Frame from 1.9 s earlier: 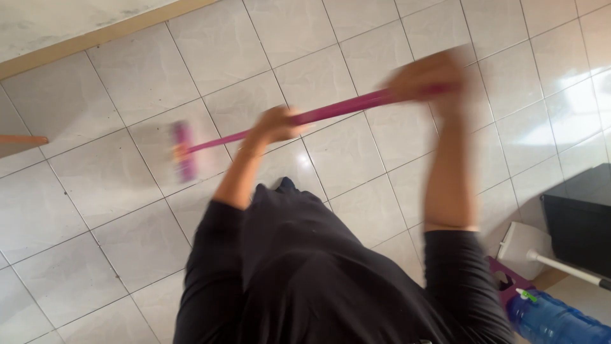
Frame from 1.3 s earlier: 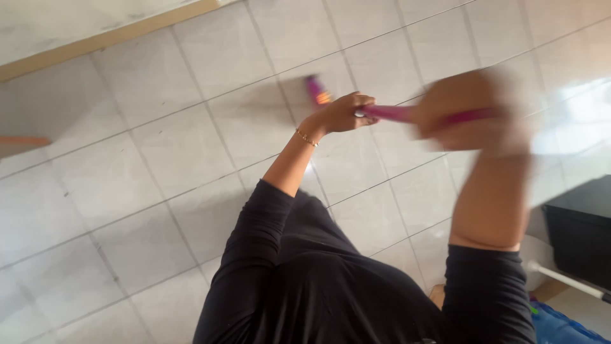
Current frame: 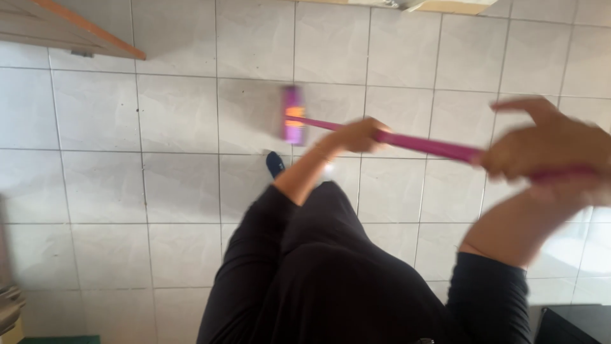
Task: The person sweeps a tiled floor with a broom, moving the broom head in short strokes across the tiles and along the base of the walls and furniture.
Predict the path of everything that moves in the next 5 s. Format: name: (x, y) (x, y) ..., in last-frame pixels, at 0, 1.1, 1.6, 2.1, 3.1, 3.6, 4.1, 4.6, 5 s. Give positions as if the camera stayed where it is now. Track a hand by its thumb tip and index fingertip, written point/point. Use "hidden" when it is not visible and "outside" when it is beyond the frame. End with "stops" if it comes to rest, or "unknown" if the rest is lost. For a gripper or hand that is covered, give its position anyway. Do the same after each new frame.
pink broom with purple and orange bristles: (382, 137) (363, 112) (308, 75) (373, 72) outside (363, 2) outside outside outside
left hand: (377, 144)/(373, 143) (367, 128)/(359, 124) (320, 92)/(313, 93) (376, 91)/(373, 90) (519, 33)/(522, 32) (356, 35)/(347, 36) (562, 17)/(549, 11) outside/(410, 0) outside
right hand: (520, 170)/(497, 176) (486, 146)/(468, 152) (453, 67)/(438, 93) (356, 98)/(383, 101) outside outside outside outside outside

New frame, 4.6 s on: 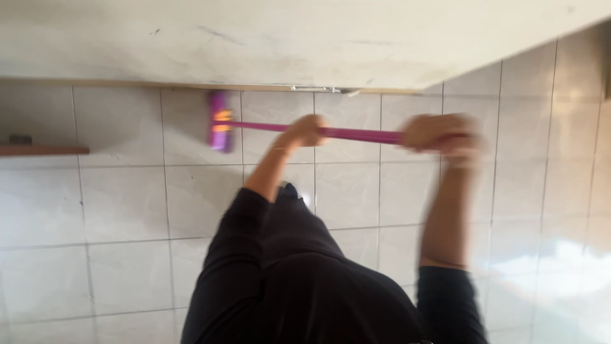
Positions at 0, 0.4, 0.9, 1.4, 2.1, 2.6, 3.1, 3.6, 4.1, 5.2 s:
pink broom with purple and orange bristles: (323, 132) (246, 121) (22, 104) outside outside outside outside outside (13, 100) outside
left hand: (326, 138)/(317, 141) (265, 115)/(256, 123) (64, 90)/(62, 97) outside outside outside outside (54, 76)/(51, 92) (84, 87)/(81, 102) (76, 147)/(74, 137)
right hand: (442, 151)/(428, 155) (365, 124)/(354, 131) (70, 110)/(71, 106) outside outside outside outside outside outside outside

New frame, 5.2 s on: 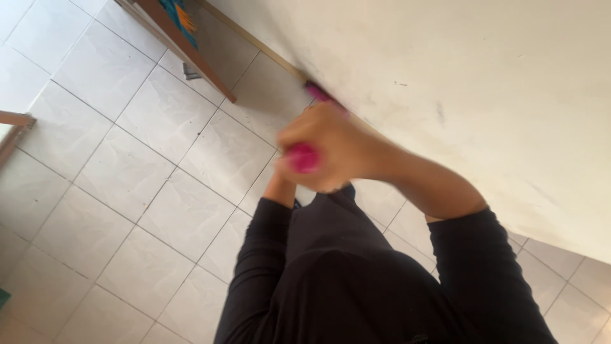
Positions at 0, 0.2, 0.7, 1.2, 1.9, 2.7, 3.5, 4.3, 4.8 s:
pink broom with purple and orange bristles: (313, 119) (289, 133) (293, 149) (282, 158) (475, 232) (320, 200) (430, 185) (234, 120) (196, 82)
left hand: (331, 131)/(331, 122) (310, 142)/(307, 133) (314, 147)/(314, 140) (294, 156)/(289, 149) (474, 234)/(474, 221) (312, 190)/(309, 188) (425, 160)/(422, 149) (252, 126)/(244, 126) (227, 87)/(220, 94)
right hand: (288, 167)/(316, 162) (272, 168)/(294, 170) (281, 195)/(294, 196) (285, 189)/(301, 190) (498, 251)/(500, 255) (394, 240)/(399, 241) (402, 186)/(434, 189) (226, 116)/(257, 103) (149, 14)/(184, 4)

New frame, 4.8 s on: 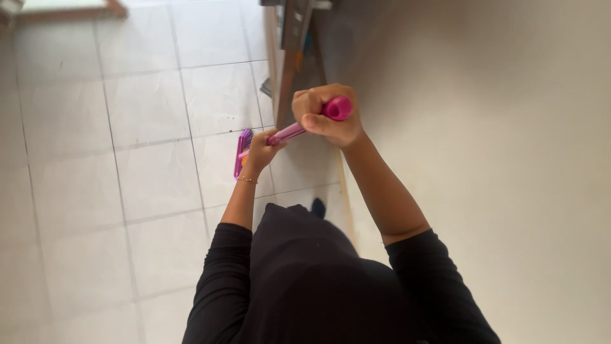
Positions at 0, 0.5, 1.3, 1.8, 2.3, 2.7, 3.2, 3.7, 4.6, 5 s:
pink broom with purple and orange bristles: (277, 139) (275, 151) (225, 298) (223, 147) (222, 204) (268, 327) (219, 194) (204, 309) (203, 285) (143, 319)
left hand: (287, 143)/(279, 143) (288, 137)/(282, 136) (229, 273)/(234, 280) (234, 122)/(238, 126) (219, 175)/(222, 180) (265, 303)/(260, 304) (205, 153)/(214, 156) (204, 261)/(206, 261) (185, 245)/(193, 244) (160, 257)/(162, 261)
right hand: (304, 122)/(326, 125) (288, 120)/(304, 123) (237, 241)/(239, 237) (193, 105)/(207, 106) (143, 161)/(152, 146) (273, 284)/(269, 280) (209, 218)/(208, 208) outside (193, 337)/(185, 330) outside

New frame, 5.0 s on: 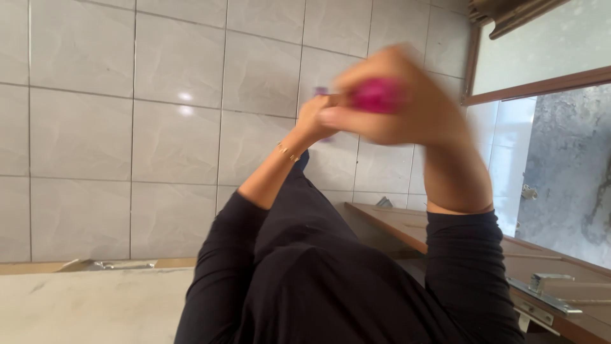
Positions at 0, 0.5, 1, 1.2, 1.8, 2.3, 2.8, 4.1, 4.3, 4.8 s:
pink broom with purple and orange bristles: (339, 103) (235, 83) (371, 79) (389, 71) (241, 62) (394, 66) (411, 27) outside outside outside
left hand: (352, 113)/(344, 112) (236, 90)/(237, 92) (385, 101)/(394, 92) (387, 92)/(394, 84) (237, 76)/(236, 77) (400, 90)/(407, 88) (380, 51)/(374, 52) (390, 24)/(380, 21) (262, 10)/(261, 10) (344, 16)/(345, 15)
right hand: (341, 118)/(360, 121) (291, 96)/(303, 100) (366, 66)/(385, 64) (386, 50)/(417, 48) (306, 85)/(319, 81) (405, 67)/(417, 67) outside/(543, 4) outside outside outside

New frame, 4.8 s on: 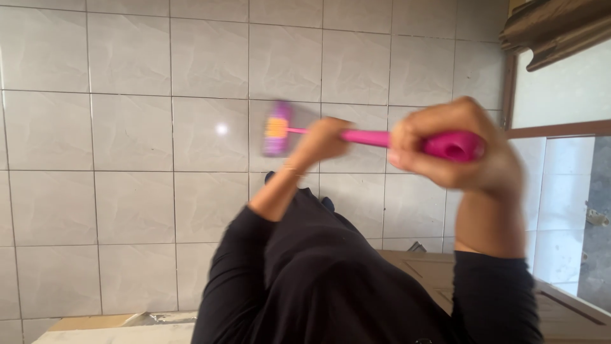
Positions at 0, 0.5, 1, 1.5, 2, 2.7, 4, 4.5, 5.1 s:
pink broom with purple and orange bristles: (347, 136) (344, 138) (220, 120) (362, 129) (312, 106) (328, 107) (355, 52) (397, 46) (289, 27)
left hand: (343, 138)/(344, 138) (363, 130)/(372, 122) (241, 119)/(236, 127) (380, 143)/(384, 140) (314, 115)/(314, 114) (354, 116)/(362, 109) (367, 79)/(374, 77) (394, 73)/(395, 68) (283, 53)/(283, 54)
right hand: (405, 160)/(419, 174) (332, 150)/(362, 153) (273, 140)/(285, 140) (335, 144)/(345, 147) (383, 105)/(389, 108) (300, 104)/(309, 109) (365, 40)/(378, 43) (434, 33)/(468, 32) (338, 1)/(351, 4)

